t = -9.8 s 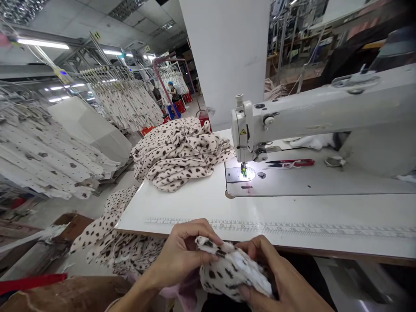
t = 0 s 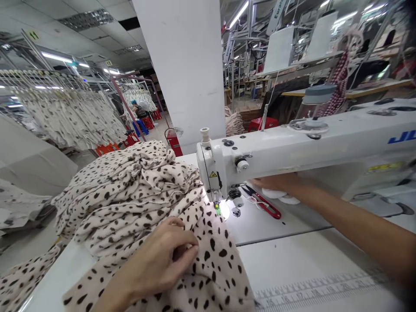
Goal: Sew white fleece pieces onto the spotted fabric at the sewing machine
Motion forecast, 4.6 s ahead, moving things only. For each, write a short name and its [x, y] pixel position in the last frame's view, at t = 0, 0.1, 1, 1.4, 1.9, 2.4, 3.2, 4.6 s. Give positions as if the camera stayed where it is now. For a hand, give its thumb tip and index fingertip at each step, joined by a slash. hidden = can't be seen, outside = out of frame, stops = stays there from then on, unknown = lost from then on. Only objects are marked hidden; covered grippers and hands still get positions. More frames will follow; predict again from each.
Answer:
spotted beige fabric piece: [202, 264] [204, 267] [166, 307] stops
white fleece piece with spotted center: hidden hidden [221, 246] [220, 240] [213, 250] [214, 255] [230, 263] [236, 244]
white oval fleece piece: hidden hidden [277, 183] [290, 184] [225, 249] [218, 247] [239, 255] [238, 239]
left hand: [193, 248]/[196, 259] [195, 243]/[196, 255] [218, 214]/[240, 227] [229, 233]/[232, 227] [231, 239]/[236, 224] [239, 277]/[238, 248] [238, 266]/[245, 224] [241, 245]/[237, 231]

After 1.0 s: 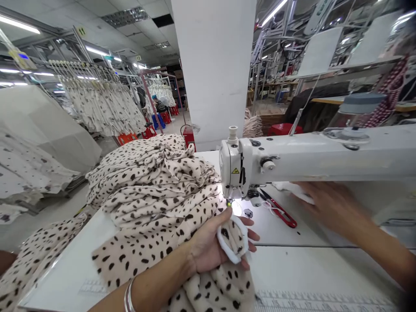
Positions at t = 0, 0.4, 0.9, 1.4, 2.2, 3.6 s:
white fleece piece with spotted center: [233, 238] [232, 233] [226, 239] [226, 244] [244, 251] [248, 240]
white oval fleece piece: [296, 191] [312, 193] [237, 241] [231, 238] [253, 246] [251, 236]
left hand: [233, 209]/[254, 225] [242, 228]/[245, 224] [246, 231]/[250, 221] [252, 266]/[252, 242] [255, 253]/[260, 221] [254, 240]/[250, 228]
right hand: [295, 194]/[290, 185] [303, 200]/[301, 191] [245, 265]/[241, 230] [245, 277]/[233, 264] unknown

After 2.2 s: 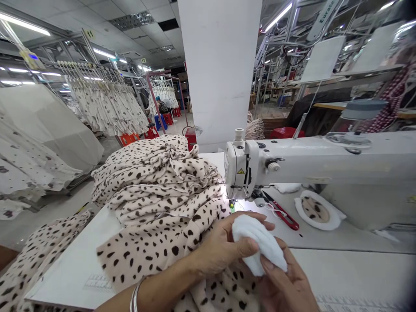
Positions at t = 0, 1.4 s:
white fleece piece with spotted center: [250, 248] [252, 239]
white oval fleece piece: [259, 243] [255, 235]
left hand: [262, 249]/[266, 220] [259, 239]/[254, 228]

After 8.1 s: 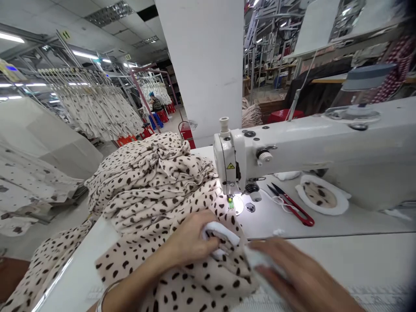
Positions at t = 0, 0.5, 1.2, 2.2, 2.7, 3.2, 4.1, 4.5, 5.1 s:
spotted beige fabric piece: [192, 273] [185, 274] [191, 259] [196, 232] [192, 230] [184, 238] [192, 267] [191, 266] [190, 235]
white fleece piece with spotted center: [221, 238] [216, 241] [219, 232] [228, 225] [232, 225] [234, 229] [224, 231] [226, 229] [232, 223]
white oval fleece piece: [265, 270] [287, 208] [287, 208] [287, 208] [287, 208] [287, 208] [284, 206] [292, 184] [292, 191]
red thread snips: [292, 206] [292, 206] [292, 206] [292, 206] [292, 206] [292, 206] [292, 206] [292, 206] [281, 206]
left hand: [217, 239]/[227, 240] [217, 245]/[223, 237] [209, 228]/[219, 238] [230, 215]/[226, 217] [225, 216]/[232, 216] [228, 225]/[237, 225] [204, 229]/[230, 217] [217, 224]/[235, 224] [236, 230]/[240, 226]
right hand: [263, 258]/[250, 238] [237, 217]/[229, 220] [240, 267]/[229, 254] unknown

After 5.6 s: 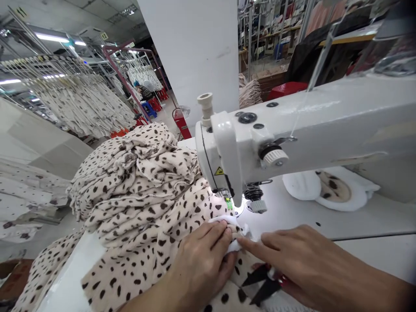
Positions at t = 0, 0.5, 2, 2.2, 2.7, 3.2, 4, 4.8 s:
spotted beige fabric piece: [169, 264] [168, 259] [166, 263] [170, 258] [170, 253] [174, 257] [169, 252] [170, 258]
white fleece piece with spotted center: [229, 232] [224, 229] [228, 234] [225, 222] [227, 217] [226, 217] [220, 212] [218, 211]
red thread snips: [273, 277] [268, 270] [254, 228] [248, 219] [246, 215] [247, 215] [244, 212] [246, 215]
left hand: [230, 246]/[235, 230] [217, 231]/[234, 222] [228, 239]/[233, 226] [224, 228]/[231, 220] [223, 223]/[228, 220] [221, 221]/[230, 218] [221, 227]/[233, 221] [228, 229]/[232, 222]
right hand: [279, 255]/[243, 244] [287, 252]/[257, 247] [251, 225]/[257, 231] [247, 218]/[256, 224] [247, 217]/[243, 210] [247, 217]/[245, 208] [246, 214]/[257, 218] [246, 216]/[252, 217]

